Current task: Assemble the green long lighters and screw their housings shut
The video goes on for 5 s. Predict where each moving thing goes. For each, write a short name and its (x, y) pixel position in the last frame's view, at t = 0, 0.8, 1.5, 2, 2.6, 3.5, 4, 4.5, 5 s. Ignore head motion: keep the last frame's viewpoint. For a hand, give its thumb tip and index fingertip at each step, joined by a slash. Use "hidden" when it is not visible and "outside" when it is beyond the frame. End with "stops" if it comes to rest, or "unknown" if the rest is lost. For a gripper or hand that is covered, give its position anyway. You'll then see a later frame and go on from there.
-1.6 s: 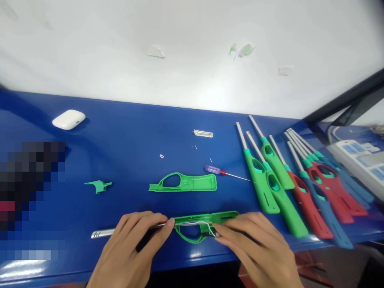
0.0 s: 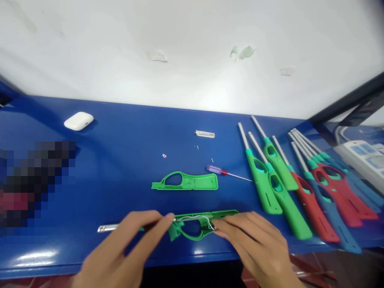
green lighter body with metal tube: (186, 222) (193, 218) (196, 215) (198, 214) (200, 214) (203, 216) stops
teal plastic trigger: (176, 230) (202, 229) (205, 227) (207, 226) (210, 226) (207, 221) stops
left hand: (136, 251)/(166, 221) (182, 250)/(199, 224) (187, 233)/(204, 218) (185, 237)/(208, 217) (179, 235)/(211, 218) (184, 222)/(207, 209) (183, 222)/(201, 206) (181, 219)/(199, 203) (183, 218)/(203, 209)
right hand: (223, 229)/(215, 226) (227, 227)/(219, 230) (230, 226)/(219, 230) (228, 225)/(221, 230) (227, 219)/(226, 227) (222, 228)/(221, 225) (226, 225)/(220, 226) (227, 223)/(221, 223) (217, 228)/(214, 210)

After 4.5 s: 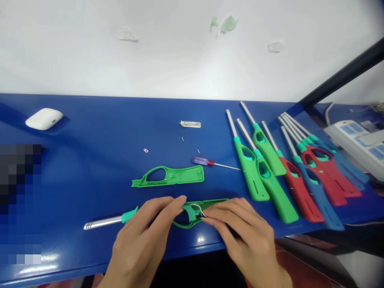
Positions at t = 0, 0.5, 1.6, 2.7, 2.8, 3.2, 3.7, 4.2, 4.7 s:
left hand: (163, 217)/(181, 199) (166, 216)/(185, 205) (180, 223)/(191, 209) (175, 227)/(192, 211) (178, 228)/(191, 210) (177, 229)/(190, 216) (177, 229)/(189, 215) (174, 225)/(191, 210) (172, 228)/(191, 212)
right hand: (212, 216)/(204, 217) (202, 222)/(197, 204) (213, 225)/(205, 213) (211, 218)/(202, 218) (212, 218)/(203, 219) (209, 221)/(200, 221) (207, 215)/(198, 218) (212, 217)/(196, 212) (205, 213)/(196, 217)

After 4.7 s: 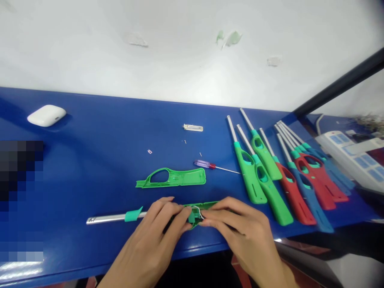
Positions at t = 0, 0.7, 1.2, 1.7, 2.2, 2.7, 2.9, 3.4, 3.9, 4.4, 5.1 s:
green lighter body with metal tube: (185, 210) (180, 213) (168, 215) (171, 214) (169, 222) stops
clear gas cartridge: (193, 128) (193, 128) (193, 128) (193, 128) (193, 127) (191, 127) (191, 127) (191, 127) (193, 127) (197, 169) (180, 209)
tiny pink plastic ring: (150, 151) (150, 151) (150, 151) (150, 151) (150, 151) (145, 163) (143, 168) (134, 188) (135, 177) (143, 184) (165, 206)
left hand: (174, 230)/(193, 213) (177, 226)/(190, 204) (140, 220)/(161, 211) (138, 220)/(161, 212) (138, 161)/(146, 152) (150, 153)/(148, 153) (143, 150)/(146, 152) (124, 197)/(130, 189) (127, 180)/(134, 176) (139, 178)/(144, 181) (162, 201)/(164, 209)
right hand: (208, 215)/(199, 218) (223, 184)/(213, 172) (188, 230)/(180, 210) (208, 194)/(199, 181) (193, 134)/(193, 127) (203, 137)/(202, 139) (213, 147)/(210, 147) (208, 155)/(203, 150) (192, 133)/(191, 124) (204, 171)/(191, 168) (188, 213)/(175, 205)

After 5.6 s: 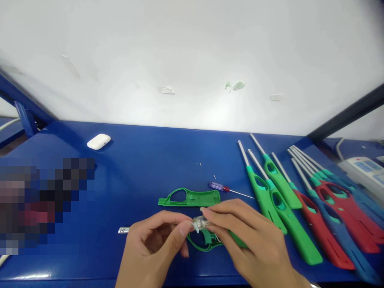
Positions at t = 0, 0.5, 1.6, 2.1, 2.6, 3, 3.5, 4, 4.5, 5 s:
green lighter body with metal tube: (197, 237) (197, 237) (197, 237) (197, 237) (197, 237) (209, 230) (206, 230) (208, 232) (211, 233) (215, 229)
clear gas cartridge: (204, 224) (202, 228) (198, 232) (203, 244) (267, 218) (234, 241) (225, 250) (227, 248) (230, 235) (234, 221)
tiny pink plastic ring: (193, 225) (192, 229) (188, 230) (223, 222) (253, 215) hidden hidden hidden hidden hidden
left hand: (192, 220)/(192, 229) (191, 222)/(188, 244) (191, 225)/(185, 252) unknown
right hand: (213, 223)/(201, 216) (218, 225)/(202, 221) (229, 236)/(198, 225) (221, 252)/(201, 233) (264, 229)/(252, 216) (230, 227)/(217, 222) (225, 235)/(214, 228) (232, 231)/(216, 221) (228, 229)/(218, 218) (234, 225)/(228, 222)

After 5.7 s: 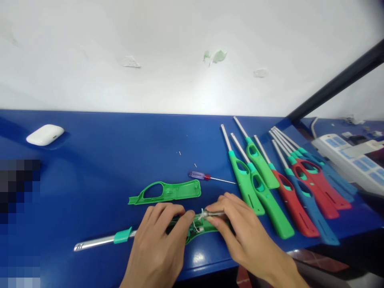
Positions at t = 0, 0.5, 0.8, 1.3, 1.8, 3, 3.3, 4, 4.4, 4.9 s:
green lighter body with metal tube: (188, 228) (187, 227) (187, 228) (188, 228) (190, 230) (185, 230) (183, 231) (181, 230) (175, 232) (171, 234)
green housing cover half: (167, 192) (167, 192) (167, 192) (167, 192) (167, 192) (167, 192) (167, 192) (167, 192) (168, 193) (189, 185)
clear gas cartridge: (212, 214) (211, 214) (211, 214) (211, 216) (210, 219) (209, 223) (207, 225) (206, 227) (201, 228) (201, 228)
left hand: (178, 220)/(194, 214) (180, 221)/(195, 215) (179, 221)/(194, 214) (179, 221)/(195, 214) (181, 223)/(197, 219) (179, 242)/(191, 223) (173, 245)/(195, 233) (179, 242)/(188, 229) (178, 240)/(185, 231) (181, 248)/(179, 234)
right hand: (213, 216)/(207, 216) (213, 217)/(207, 217) (212, 217)/(207, 217) (211, 220)/(206, 219) (209, 223)/(205, 221) (211, 227)/(196, 213) (215, 225)/(197, 218) (216, 225)/(199, 207) (184, 201)/(176, 185) (215, 198)/(193, 181)

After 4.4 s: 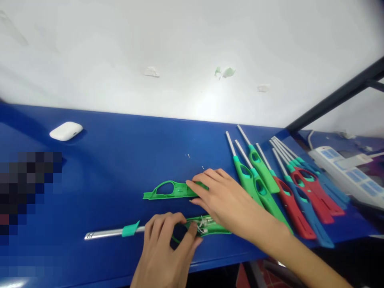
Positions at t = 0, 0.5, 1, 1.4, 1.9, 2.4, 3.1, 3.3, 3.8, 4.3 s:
green lighter body with metal tube: (186, 226) (184, 227) (184, 238) (179, 230) stops
green housing cover half: (178, 190) (201, 183) (204, 229) (204, 218) (197, 211) (197, 212) (199, 228) stops
left hand: (190, 233)/(195, 226) (195, 239)/(192, 227) (157, 233)/(174, 214) (152, 233)/(162, 208) (140, 234)/(164, 225) (137, 237)/(166, 226) (154, 237)/(174, 219) (149, 237)/(174, 222) (146, 236)/(173, 221) (134, 242)/(143, 219)
right hand: (194, 198)/(186, 183) (225, 195)/(205, 179) (230, 233)/(211, 212) (222, 226)/(211, 206) (205, 224)/(203, 203) (205, 223)/(203, 202) (213, 239)/(203, 214) (212, 238)/(202, 214) (210, 233)/(200, 208) (213, 234)/(201, 215)

